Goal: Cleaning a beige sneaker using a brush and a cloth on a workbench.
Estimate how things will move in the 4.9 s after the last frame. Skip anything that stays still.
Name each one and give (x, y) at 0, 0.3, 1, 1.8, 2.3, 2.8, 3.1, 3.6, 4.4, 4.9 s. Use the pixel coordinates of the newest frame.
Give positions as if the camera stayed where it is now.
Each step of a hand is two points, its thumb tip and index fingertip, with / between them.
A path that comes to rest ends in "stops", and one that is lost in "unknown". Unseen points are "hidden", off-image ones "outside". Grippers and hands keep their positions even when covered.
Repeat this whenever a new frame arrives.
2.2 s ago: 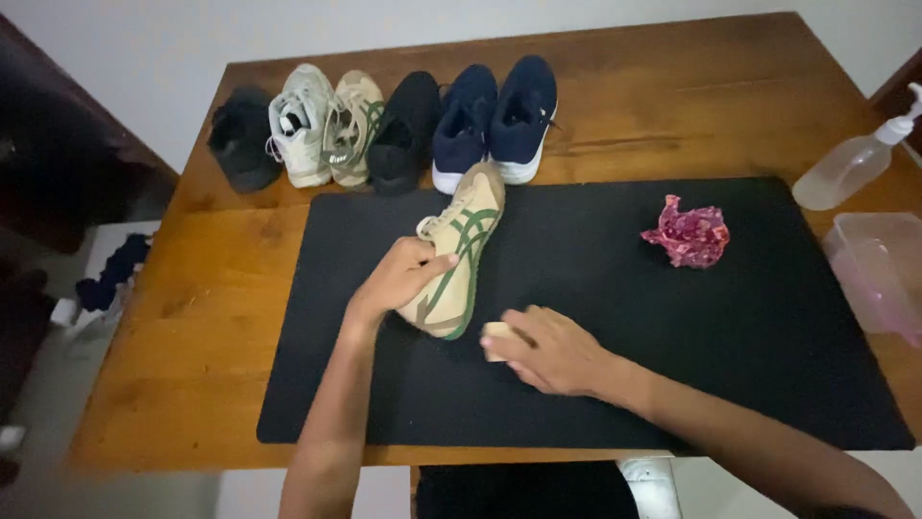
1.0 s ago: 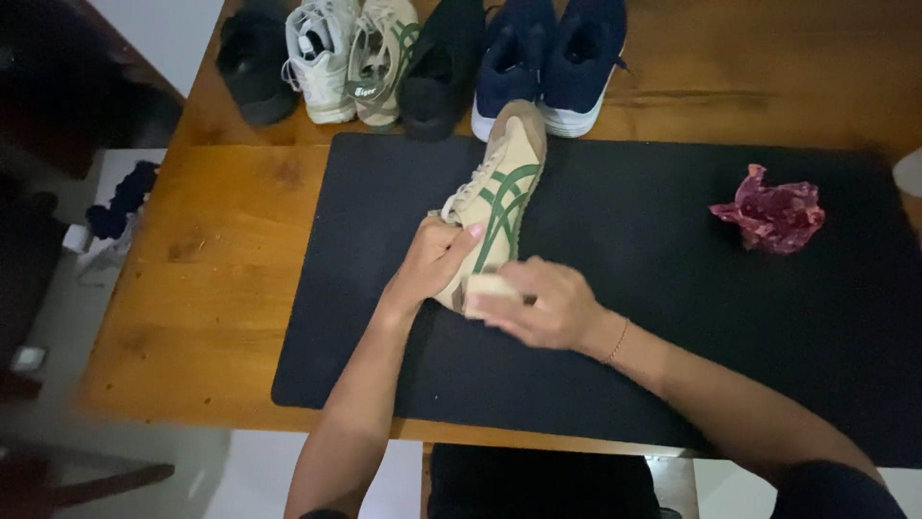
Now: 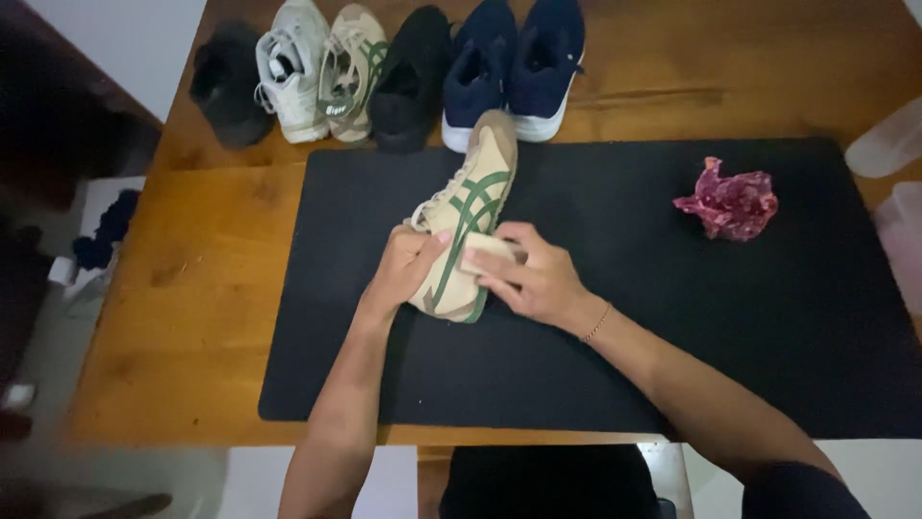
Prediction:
wooden shoe brush: (490, 255) (488, 265) (495, 261) (492, 265) (511, 243) (497, 272) (498, 269) (482, 304) (482, 299) (491, 278)
right hand: (483, 282)/(471, 261) (481, 291)/(468, 271) (489, 284)/(471, 262) (491, 294)/(469, 273) (511, 268)/(493, 245) (498, 297)/(475, 274) (500, 295)/(474, 277) (489, 322)/(453, 312) (490, 317)/(458, 309) (495, 305)/(467, 288)

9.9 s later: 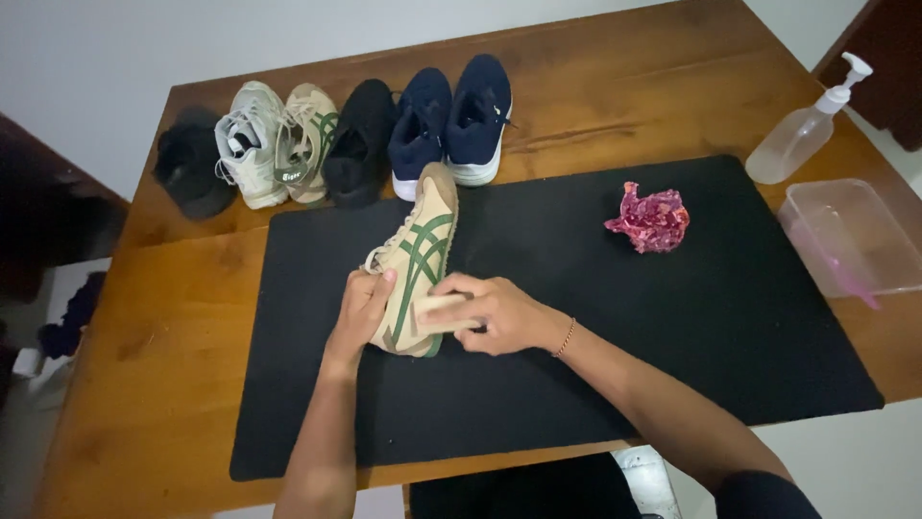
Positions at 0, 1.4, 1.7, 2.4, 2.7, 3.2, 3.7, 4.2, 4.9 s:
wooden shoe brush: (444, 313) (442, 299) (441, 289) (437, 313) (437, 311) (452, 305) (576, 275) (764, 247) (769, 275)
crumpled pink patterned cloth: (651, 221) (651, 221) (651, 221) (651, 221) (651, 221) (651, 221) (651, 221) (651, 221) (427, 346)
right hand: (455, 332)/(420, 321) (453, 319)/(420, 300) (450, 311)/(421, 290) (444, 330)/(416, 313) (449, 333)/(420, 316) (459, 326)/(435, 306) (602, 305)/(559, 281) (725, 259)/(753, 219) (442, 363)/(418, 353)

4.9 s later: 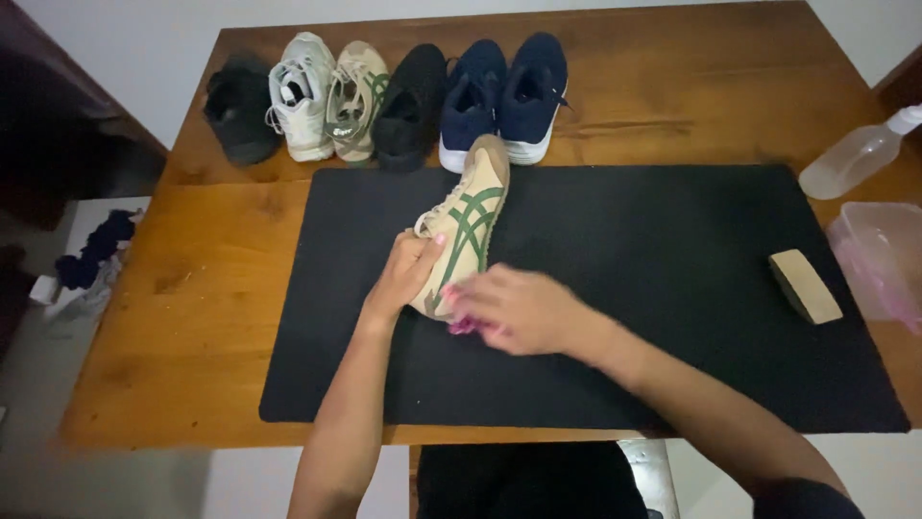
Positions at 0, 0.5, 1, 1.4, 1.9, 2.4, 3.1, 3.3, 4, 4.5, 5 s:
crumpled pink patterned cloth: (464, 311) (456, 269) (445, 291) (450, 288) (459, 290) (442, 309) (469, 281) (467, 283) (466, 305) (471, 304) (587, 260)
right hand: (478, 329)/(455, 317) (446, 276)/(446, 265) (438, 300)/(441, 289) (442, 300)/(444, 291) (452, 300)/(451, 297) (441, 326)/(447, 321) (460, 289)/(464, 284) (463, 290)/(465, 287) (458, 312)/(463, 311) (463, 314)/(464, 308) (588, 278)/(579, 265)

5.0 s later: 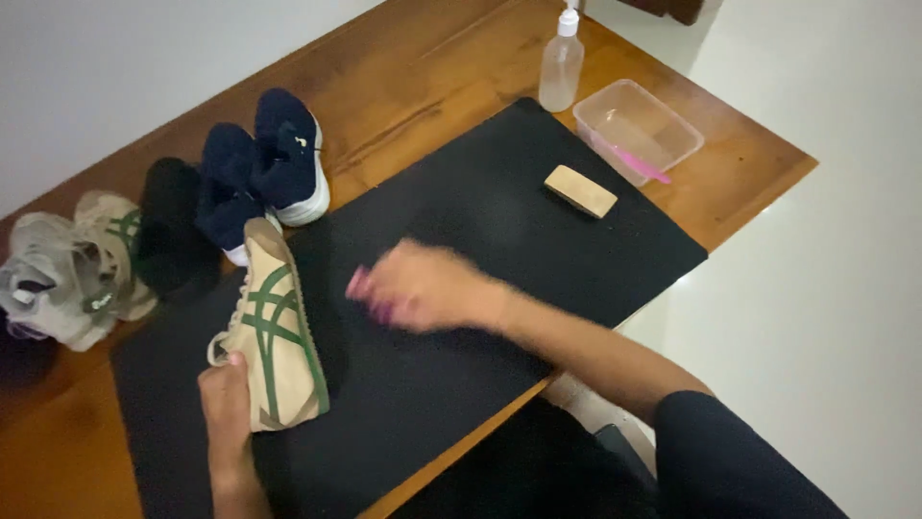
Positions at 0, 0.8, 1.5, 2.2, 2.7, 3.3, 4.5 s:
wooden shoe brush: (581, 192) (569, 184) (614, 123) (445, 275) (274, 361) (285, 396) (281, 363)
crumpled pink patterned cloth: (375, 296) (525, 163) stops
left hand: (238, 357)/(243, 394) (234, 356)/(242, 390) (244, 358)/(246, 403) (252, 349)/(260, 385) (212, 359)/(259, 383) (207, 366)/(265, 382) (206, 365)/(263, 381)
right hand: (381, 313)/(369, 306) (570, 201)/(570, 185) (622, 125)/(616, 117) (461, 285)/(426, 271) (289, 382)/(257, 376) (301, 419)/(279, 417) (292, 380)/(270, 376)

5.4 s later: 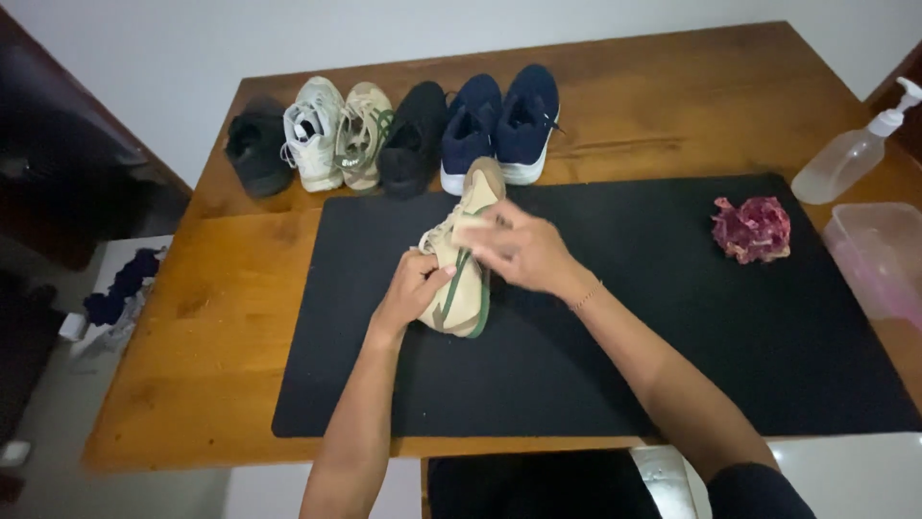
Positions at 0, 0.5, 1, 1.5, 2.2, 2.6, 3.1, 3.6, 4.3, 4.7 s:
wooden shoe brush: (478, 234) (488, 221) (488, 231) (497, 227) (503, 238) (498, 259) (504, 257) (506, 242) (512, 236) (510, 250)
right hand: (473, 249)/(459, 235) (481, 242)/(474, 229) (486, 255)/(473, 227) (492, 252)/(481, 218) (504, 259)/(498, 228) (508, 284)/(497, 249) (504, 274)/(498, 242) (499, 259)/(504, 228) (507, 255)/(511, 223) (503, 268)/(502, 241)

